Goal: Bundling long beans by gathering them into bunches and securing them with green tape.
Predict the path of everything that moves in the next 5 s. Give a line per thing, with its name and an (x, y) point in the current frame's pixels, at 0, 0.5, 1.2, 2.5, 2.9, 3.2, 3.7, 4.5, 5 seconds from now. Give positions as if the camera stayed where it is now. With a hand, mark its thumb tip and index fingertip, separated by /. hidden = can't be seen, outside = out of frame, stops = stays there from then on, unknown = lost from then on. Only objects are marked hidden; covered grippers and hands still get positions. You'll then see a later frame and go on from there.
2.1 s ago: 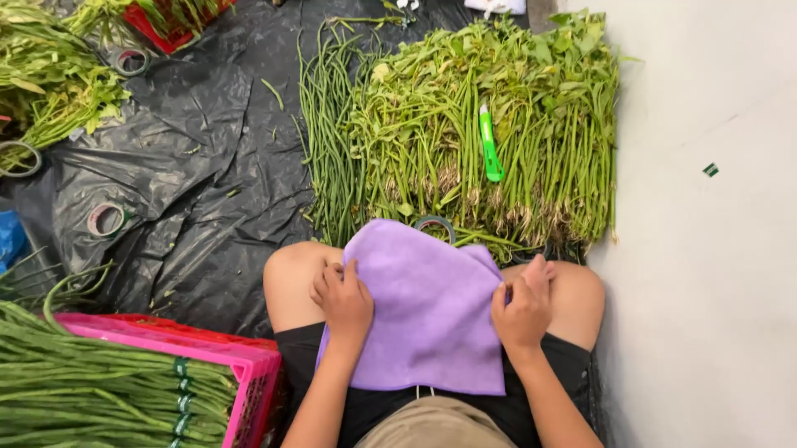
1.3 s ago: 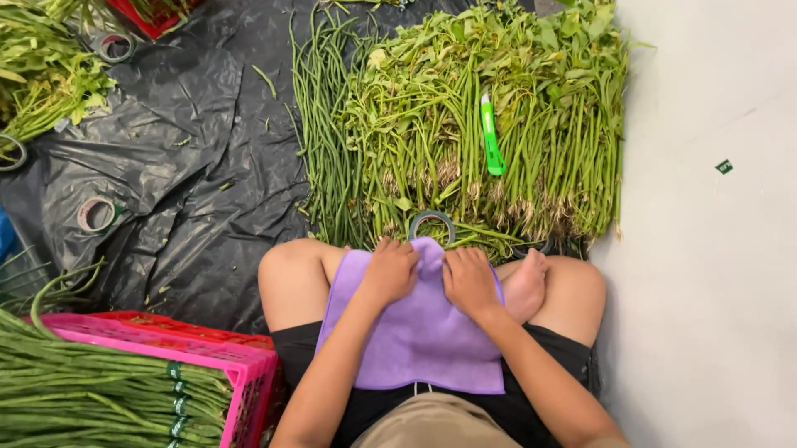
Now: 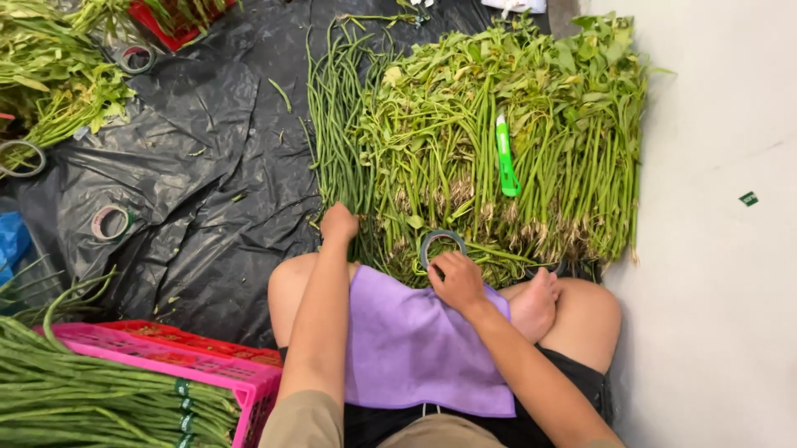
bunch of long beans: hidden (343, 161) (356, 171) (375, 179) stops
left hand: (355, 216)/(341, 214) (350, 206)/(345, 206) (375, 202)/(374, 206) (356, 218)/(346, 222) (351, 221)/(352, 229) (357, 212)/(351, 219) (360, 201)/(354, 202) (368, 205)/(366, 203) (387, 217)/(384, 214)
right hand: (428, 265)/(433, 266) (426, 259)/(430, 260) (399, 243)/(394, 238) (402, 228)/(393, 234) (400, 230)/(391, 238) (401, 229)/(392, 237) (400, 227)/(393, 232) (397, 231)/(388, 230) (396, 232)/(387, 233)

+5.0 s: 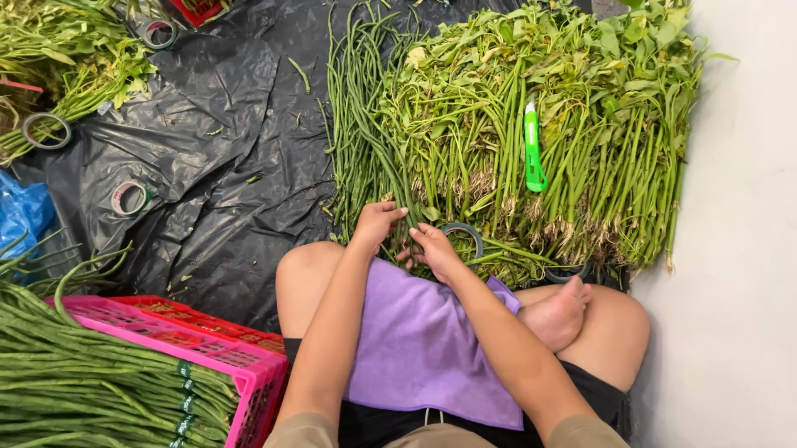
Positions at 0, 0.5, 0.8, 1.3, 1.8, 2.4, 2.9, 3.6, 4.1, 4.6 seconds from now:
left hand: (405, 211)/(403, 208) (408, 217)/(406, 211) (410, 223)/(408, 217) (411, 220)/(407, 228) (413, 223)/(406, 233) (410, 218)/(407, 224) (415, 223)/(405, 235) (420, 221)/(411, 235) (420, 221)/(412, 234) (407, 203)/(398, 225)

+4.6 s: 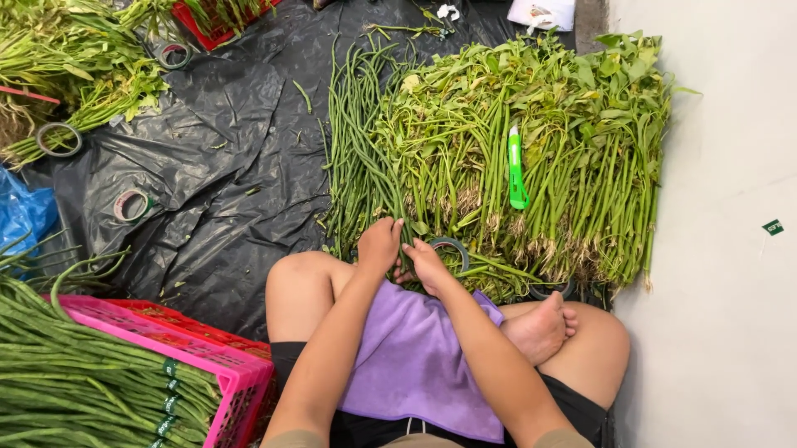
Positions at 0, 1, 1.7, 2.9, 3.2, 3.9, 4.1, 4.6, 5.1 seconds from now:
bunch of long beans: (384, 187) (378, 185) (337, 225) (369, 231) (379, 212) (418, 173) (455, 171) (526, 166) (474, 159)
left hand: (398, 219)/(390, 240) (398, 212)/(401, 221) (314, 197)/(322, 211) (358, 199)/(363, 208) (335, 206)/(360, 218) (376, 221)/(370, 219) (370, 217)/(366, 222) (334, 213)/(345, 212) (379, 219)/(375, 212)
right hand: (405, 243)/(399, 246) (396, 249)/(391, 252) (416, 273)/(420, 280) (403, 287)/(405, 286) (424, 248)/(424, 240) (484, 223)/(480, 224) (535, 235)/(533, 238) (623, 263)/(609, 256) (502, 221)/(496, 223)

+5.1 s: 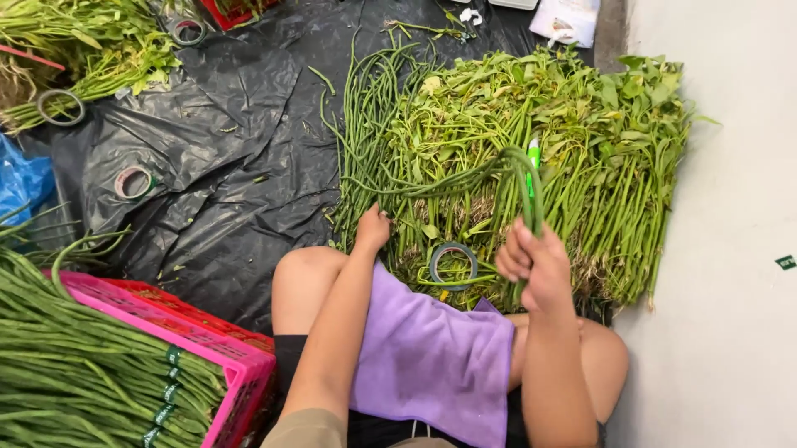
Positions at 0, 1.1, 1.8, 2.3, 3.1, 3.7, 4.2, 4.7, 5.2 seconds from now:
bunch of long beans: (498, 162) (464, 176) (455, 181) (453, 188) stops
left hand: (381, 213)/(376, 205) (385, 213)/(380, 207) (438, 217)/(413, 201) (424, 233)/(425, 215) (435, 244)/(439, 223) (423, 231)/(385, 209) (380, 197)/(380, 197) (357, 211)/(349, 204) (356, 216)/(345, 212)
right hand: (521, 226)/(515, 228) (457, 244)/(457, 242) (450, 251)/(440, 257) (456, 249)/(441, 256) (440, 254)/(438, 255) stops

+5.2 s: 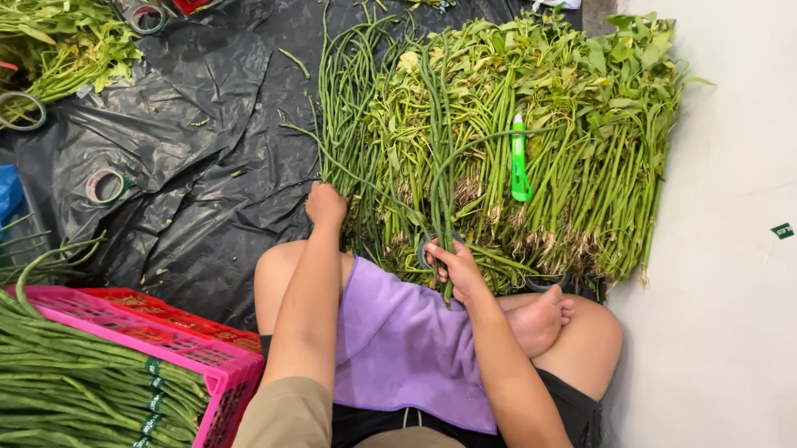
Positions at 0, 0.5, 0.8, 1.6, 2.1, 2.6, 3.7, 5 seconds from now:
left hand: (344, 199)/(332, 197) (339, 195)/(331, 198) (333, 189)/(334, 197) (349, 185)/(358, 193) (344, 190)/(350, 196) (357, 198)/(348, 200) (347, 206)/(344, 209) (369, 201)/(380, 210)

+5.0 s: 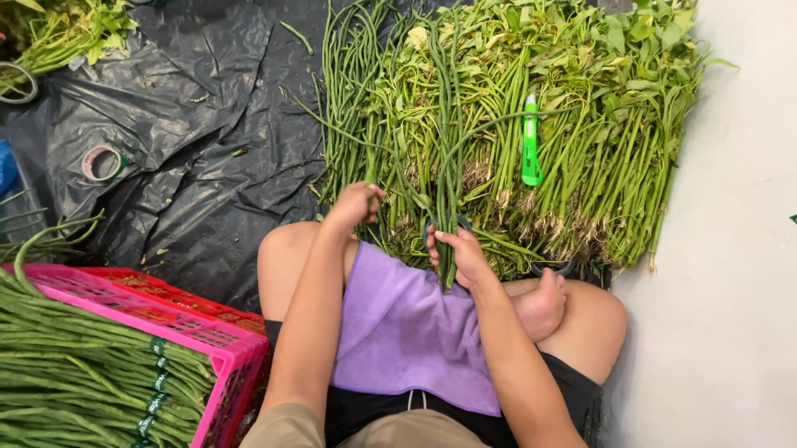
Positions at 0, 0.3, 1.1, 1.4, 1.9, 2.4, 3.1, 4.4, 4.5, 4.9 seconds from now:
left hand: (371, 185)/(382, 195) (404, 206)/(409, 220) (423, 227)/(428, 243) (430, 231)/(430, 247) (439, 242)/(432, 250) (423, 215)/(430, 224) (433, 213)/(440, 210) (331, 190)/(326, 193) (333, 187)/(331, 189) (335, 196)/(319, 180)

